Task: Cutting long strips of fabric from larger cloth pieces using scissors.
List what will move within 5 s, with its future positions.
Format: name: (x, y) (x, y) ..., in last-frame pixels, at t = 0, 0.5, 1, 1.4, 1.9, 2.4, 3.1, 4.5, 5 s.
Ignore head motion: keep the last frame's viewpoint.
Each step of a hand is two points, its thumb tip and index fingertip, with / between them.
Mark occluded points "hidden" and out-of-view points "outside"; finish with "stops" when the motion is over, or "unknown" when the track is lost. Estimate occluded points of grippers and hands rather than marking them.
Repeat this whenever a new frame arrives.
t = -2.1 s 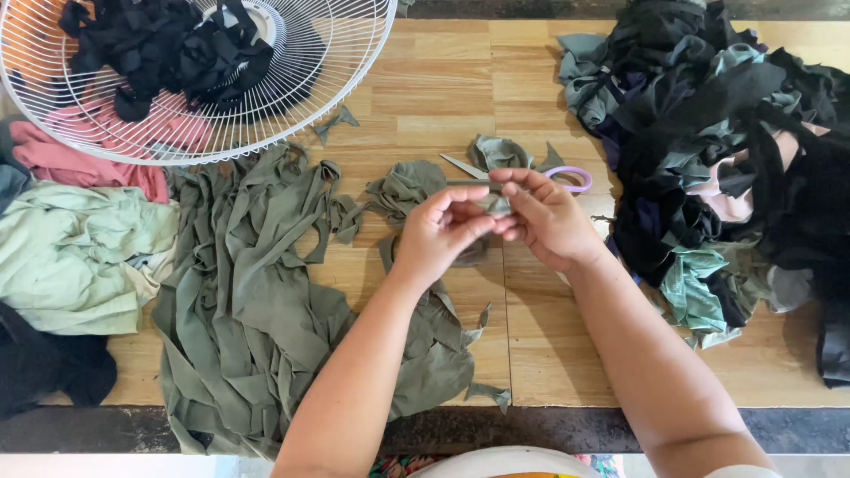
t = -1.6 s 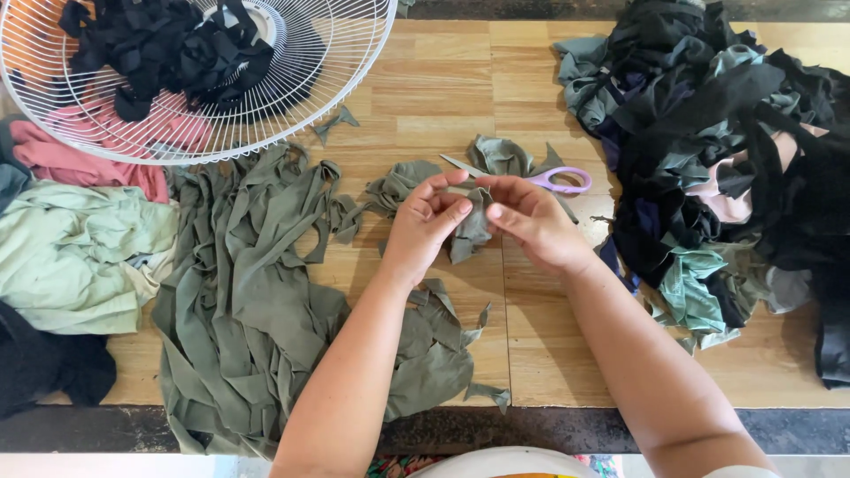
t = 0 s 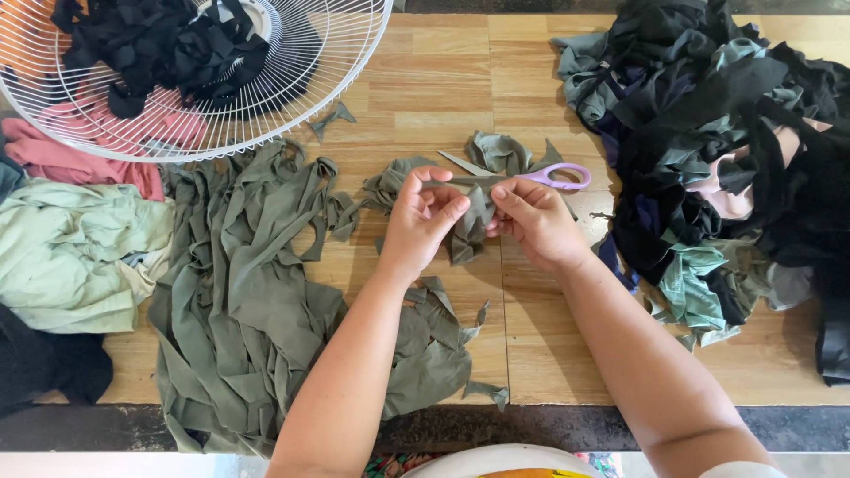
purple-handled scissors: (515, 178) (515, 178) (515, 178) (515, 178) (515, 178) (515, 178) (513, 186) (490, 205) (490, 204)
olive green fabric strip: (470, 216) (469, 222) (479, 205) (475, 205) (473, 205) (463, 204) (456, 205) (441, 220) (441, 220)
left hand: (464, 201)/(447, 178) (474, 210)/(446, 176) (476, 225)/(477, 189) (474, 212)/(476, 199) (471, 210)/(471, 201) (468, 206)/(463, 201) (457, 195)/(459, 195) (447, 192)/(445, 179) (448, 193)/(450, 182)
right hand: (502, 191)/(492, 200) (490, 200)/(487, 205) (514, 180)/(511, 181) (508, 189)/(506, 186) (499, 192)/(496, 189) (476, 208)/(490, 202) (548, 182)/(549, 162) (510, 253)/(532, 208) (510, 252)/(535, 207)

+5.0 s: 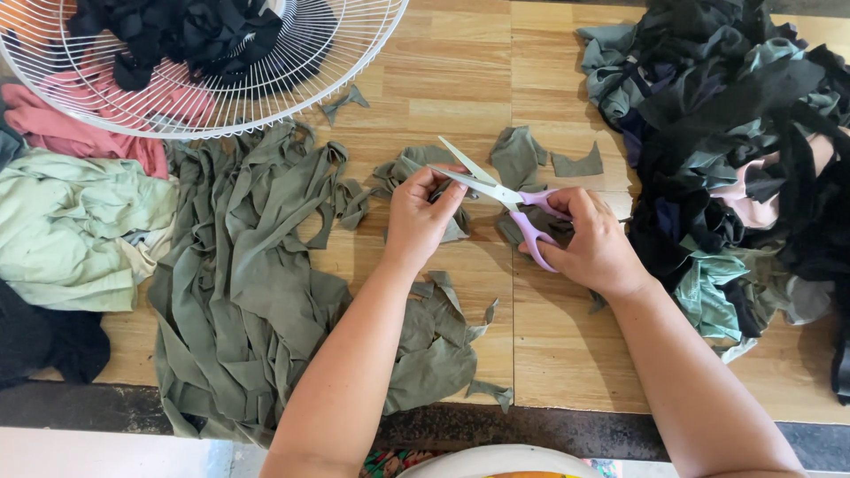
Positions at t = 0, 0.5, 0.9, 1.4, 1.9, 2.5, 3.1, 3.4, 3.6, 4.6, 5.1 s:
purple-handled scissors: (507, 198) (511, 200) (560, 157) (566, 167) (563, 160) stops
olive green fabric strip: (456, 212) (457, 214) (461, 205) (386, 200) (403, 200) (382, 197) (451, 182) (470, 195) (476, 201) (442, 210) (464, 230)
left hand: (464, 184)/(466, 173) (465, 184)/(464, 185) (469, 182)/(472, 170) (313, 169)/(321, 158) (304, 167)/(309, 164) (342, 153)/(352, 151) (434, 164)/(441, 171) (481, 196)/(458, 187) (480, 194)/(452, 186) (432, 184)/(419, 182) (475, 196)/(451, 197)
right hand: (524, 248)/(553, 203) (531, 235)/(553, 208) (558, 203)/(592, 184) (596, 196)/(607, 176) (502, 159)/(505, 152) (596, 143)/(622, 118) (518, 187)/(510, 188) (510, 182)/(502, 180) (512, 186)/(506, 184) (558, 155)/(591, 144) (485, 232)/(476, 226)

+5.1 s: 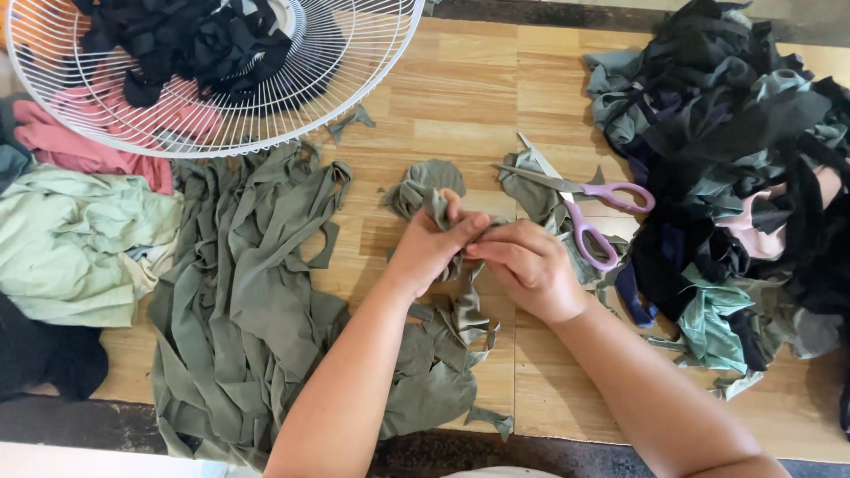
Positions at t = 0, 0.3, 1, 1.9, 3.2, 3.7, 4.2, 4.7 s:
olive green fabric strip: (465, 252) (468, 212) (476, 225) (467, 252) (475, 218) (476, 233) (481, 237) (480, 241)
left hand: (476, 218)/(452, 218) (426, 185)/(402, 195) (458, 207)/(463, 205) (489, 224)/(455, 222) (453, 193)/(466, 201) (478, 213)/(482, 209) (475, 215)/(483, 214) (484, 226)/(486, 215)
right hand: (486, 255)/(477, 250) (513, 212)/(521, 204) (514, 227)/(507, 210) (484, 241)/(479, 232) (508, 215)/(510, 210) (485, 242)/(498, 237) (495, 226)/(507, 225) (496, 227)/(510, 227)

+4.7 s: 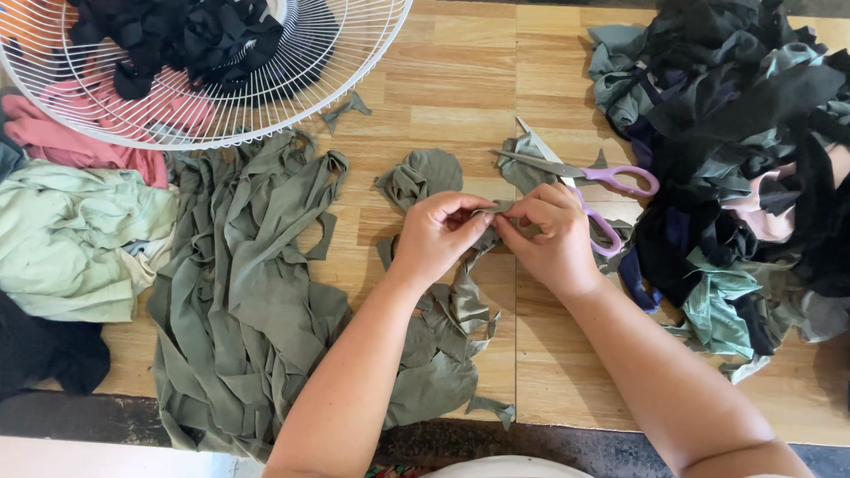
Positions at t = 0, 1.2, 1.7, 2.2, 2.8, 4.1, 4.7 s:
olive green fabric strip: (483, 234) (488, 224) (465, 215) (480, 208) (510, 203) (500, 214) (479, 226)
left hand: (488, 219)/(490, 208) (482, 211)/(480, 204) (451, 185)/(451, 184) (398, 162)/(387, 129) (459, 195)/(460, 196) (505, 241)/(491, 150) (478, 202)/(455, 163)
right hand: (500, 220)/(513, 220) (544, 181)/(544, 182) (500, 233)/(501, 214) (568, 183)/(574, 170) (557, 191)/(564, 180) (516, 194)/(508, 193) (498, 213)/(496, 193)

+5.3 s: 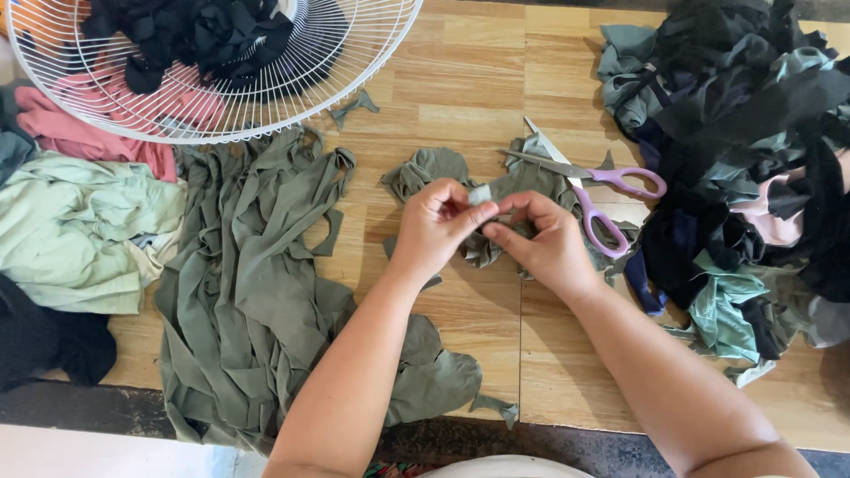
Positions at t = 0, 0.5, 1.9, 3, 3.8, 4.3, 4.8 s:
left hand: (489, 208)/(472, 211) (494, 218)/(490, 211) (467, 191)/(457, 190) (487, 211)/(468, 170) (479, 219)/(481, 173) (484, 210)/(480, 200) (487, 205)/(487, 192)
right hand: (489, 230)/(496, 211) (509, 210)/(507, 208) (506, 213)/(509, 191) (496, 216)/(511, 212) (493, 226)/(498, 217) (510, 213)/(506, 202) (517, 209)/(500, 205)

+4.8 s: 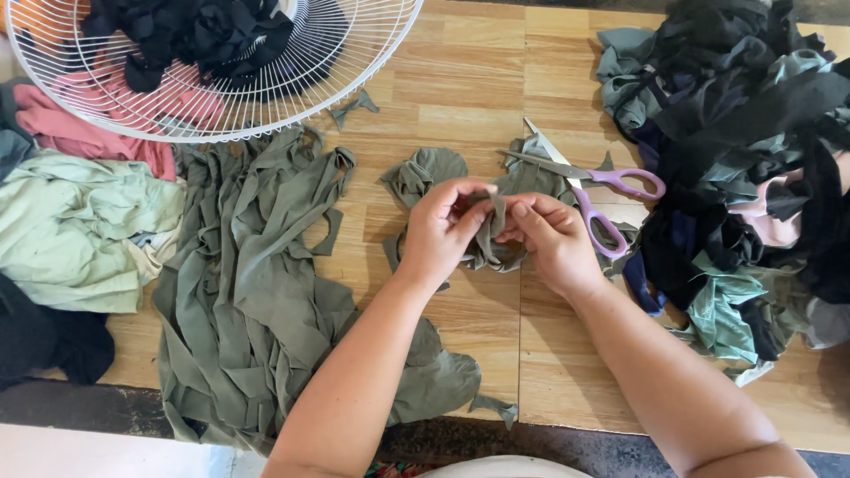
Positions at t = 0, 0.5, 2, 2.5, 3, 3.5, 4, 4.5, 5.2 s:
olive green fabric strip: (491, 232) (501, 230) (498, 198) (501, 198) (497, 205) (472, 231) (483, 219) (492, 216) (491, 215)
left hand: (489, 204)/(489, 192) (495, 212)/(493, 206) (463, 194)/(466, 188) (457, 184)/(459, 188) (472, 201)/(470, 195) (436, 164)/(414, 169) (433, 174)/(424, 169) (476, 203)/(474, 206) (471, 192)/(474, 206)
right hand: (519, 209)/(502, 205) (539, 194)/(534, 193) (578, 167)/(593, 148) (553, 188)/(548, 186) (525, 200)/(527, 162) (460, 317)/(490, 318) (472, 284)/(473, 294) (524, 189)/(529, 161) (509, 207)/(516, 180)

